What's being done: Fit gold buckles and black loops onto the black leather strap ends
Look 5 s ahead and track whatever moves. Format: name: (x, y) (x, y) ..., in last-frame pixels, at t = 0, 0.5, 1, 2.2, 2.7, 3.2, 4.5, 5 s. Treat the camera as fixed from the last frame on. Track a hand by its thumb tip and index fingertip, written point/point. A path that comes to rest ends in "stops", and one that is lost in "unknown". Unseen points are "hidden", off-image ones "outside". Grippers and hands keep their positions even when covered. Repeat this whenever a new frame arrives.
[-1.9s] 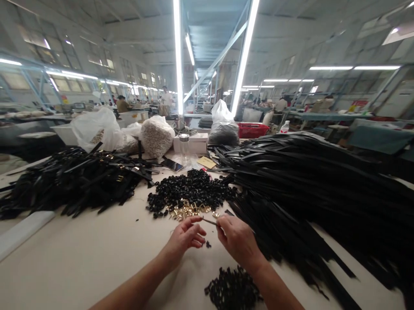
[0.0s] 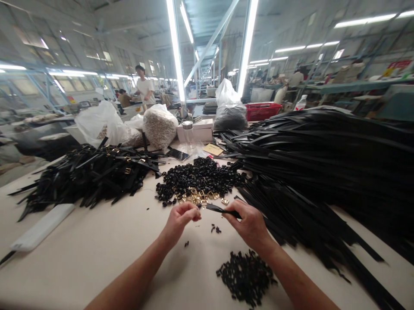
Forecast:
black leather strap: (230, 213) (224, 222) (225, 226) (219, 226) (222, 223) stops
left hand: (199, 209)/(200, 218) (205, 211)/(204, 224) stops
right hand: (224, 213)/(226, 216) (215, 225)/(215, 218) (214, 224)/(214, 220) (218, 219)/(213, 215) unknown

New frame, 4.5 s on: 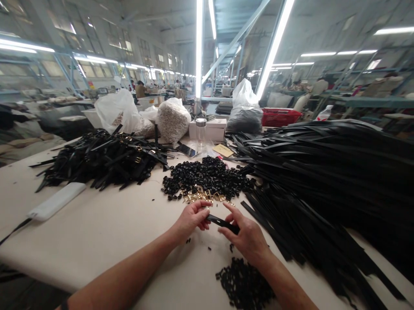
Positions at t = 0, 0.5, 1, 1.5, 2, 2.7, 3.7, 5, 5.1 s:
black leather strap: (230, 226) (231, 227) (228, 226) (228, 230) (228, 229) (230, 228) (236, 224) (245, 233) (244, 234)
small black loop: hidden hidden hidden hidden hidden hidden (195, 195) (221, 220) (226, 225)
left hand: (211, 210)/(211, 206) (211, 210)/(211, 205) (214, 213)/(212, 217) (214, 214)/(208, 226) (215, 215)/(212, 221) (218, 228)/(218, 223) (195, 196)/(194, 198) (223, 223)/(219, 219) (227, 228)/(222, 222)
right hand: (223, 227)/(224, 203) (224, 227)/(223, 207) (224, 224)/(224, 228) (229, 219)/(221, 213) (223, 227)/(221, 225) (221, 228)/(219, 221) (226, 220)/(225, 221) (228, 220)/(223, 211) (230, 217)/(224, 204)

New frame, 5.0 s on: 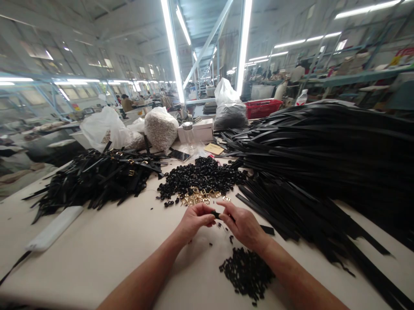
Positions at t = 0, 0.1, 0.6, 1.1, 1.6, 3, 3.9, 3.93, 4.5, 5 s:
black leather strap: (239, 222) (239, 223) (231, 223) (231, 223) (230, 221) (233, 213) (236, 215) (237, 214) (236, 218) (238, 218)
gold buckle: hidden hidden hidden hidden hidden (206, 201) (211, 208) (212, 208) (211, 206) (213, 209)
left hand: (218, 217)/(215, 214) (222, 221)/(218, 217) (216, 217)/(213, 219) (212, 216)/(210, 217) (213, 215)/(212, 218) (206, 200)/(204, 204) (214, 211)/(211, 207) (215, 212)/(212, 208) (214, 207)/(211, 208) (215, 209)/(217, 204)
right hand: (222, 213)/(217, 206) (225, 210)/(218, 199) (217, 221)/(222, 223) (220, 220)/(221, 223) (217, 220)/(213, 215) (223, 211)/(221, 209) (225, 209)/(222, 208) (225, 209)/(222, 208) (222, 213)/(219, 212) (221, 213)/(217, 212)

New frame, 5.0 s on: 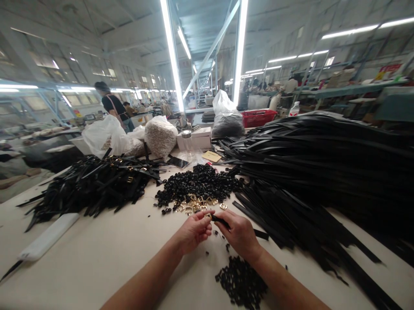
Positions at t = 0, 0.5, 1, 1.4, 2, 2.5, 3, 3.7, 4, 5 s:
black leather strap: (233, 226) (232, 226) (228, 228) (223, 228) (221, 226) (220, 225) (218, 223) (221, 225) stops
gold buckle: (210, 216) (212, 217) (210, 216) (209, 216) (215, 221) (208, 218) (214, 220) (213, 220) (216, 220) (214, 226)
left hand: (211, 217)/(213, 212) (212, 215)/(213, 214) (212, 218)/(209, 214) (210, 216)/(208, 212) (215, 225)/(212, 223) (208, 216)/(205, 218) (214, 221)/(213, 219) (211, 216)/(207, 217) (214, 218)/(209, 220) (215, 225)/(217, 219)
right hand: (217, 221)/(213, 219) (217, 221)/(214, 220) (215, 224)/(217, 228) (214, 226)/(219, 235) (213, 225)/(220, 238) (215, 225)/(221, 234) (217, 223)/(221, 234) (214, 223)/(222, 234) (216, 223)/(224, 234) (214, 225)/(219, 235)

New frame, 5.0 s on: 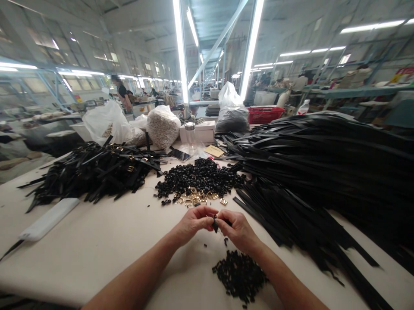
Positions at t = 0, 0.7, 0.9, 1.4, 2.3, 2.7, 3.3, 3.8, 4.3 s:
black leather strap: (223, 222) (219, 215) (215, 204) (220, 192) (216, 198) (213, 196) (210, 202) stops
gold buckle: (215, 220) (212, 221) (207, 222) (216, 214) (220, 212) (220, 215) (218, 220) (214, 221) (220, 219)
small black loop: hidden hidden hidden hidden (168, 200) (198, 204) (212, 212) (214, 217) (216, 212)
left hand: (216, 220)/(218, 214) (211, 222)/(211, 224) (212, 216)/(211, 217) (220, 217)/(218, 220) (166, 203)/(168, 204) (199, 203)/(197, 207) (212, 212)/(209, 208) (214, 219)/(216, 216) (210, 208)/(210, 210)
right hand: (215, 220)/(219, 229) (226, 208)/(222, 207) (218, 215)/(220, 219) (215, 212)/(211, 210) (218, 211)/(220, 217) (217, 212)/(219, 219) (215, 217)/(216, 223) (214, 222)/(211, 223) (218, 214)/(219, 222)

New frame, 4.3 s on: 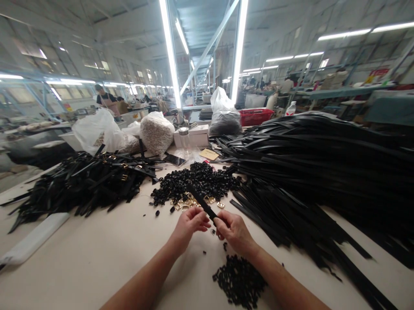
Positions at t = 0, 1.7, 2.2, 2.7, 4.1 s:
black leather strap: (206, 208) (125, 154) hidden hidden hidden
black leather strap: hidden hidden hidden (238, 207) (220, 246)
left hand: (207, 213)/(207, 215) (120, 163)/(120, 165) (149, 176)/(149, 174) (192, 206)/(192, 200) (185, 203)/(188, 200)

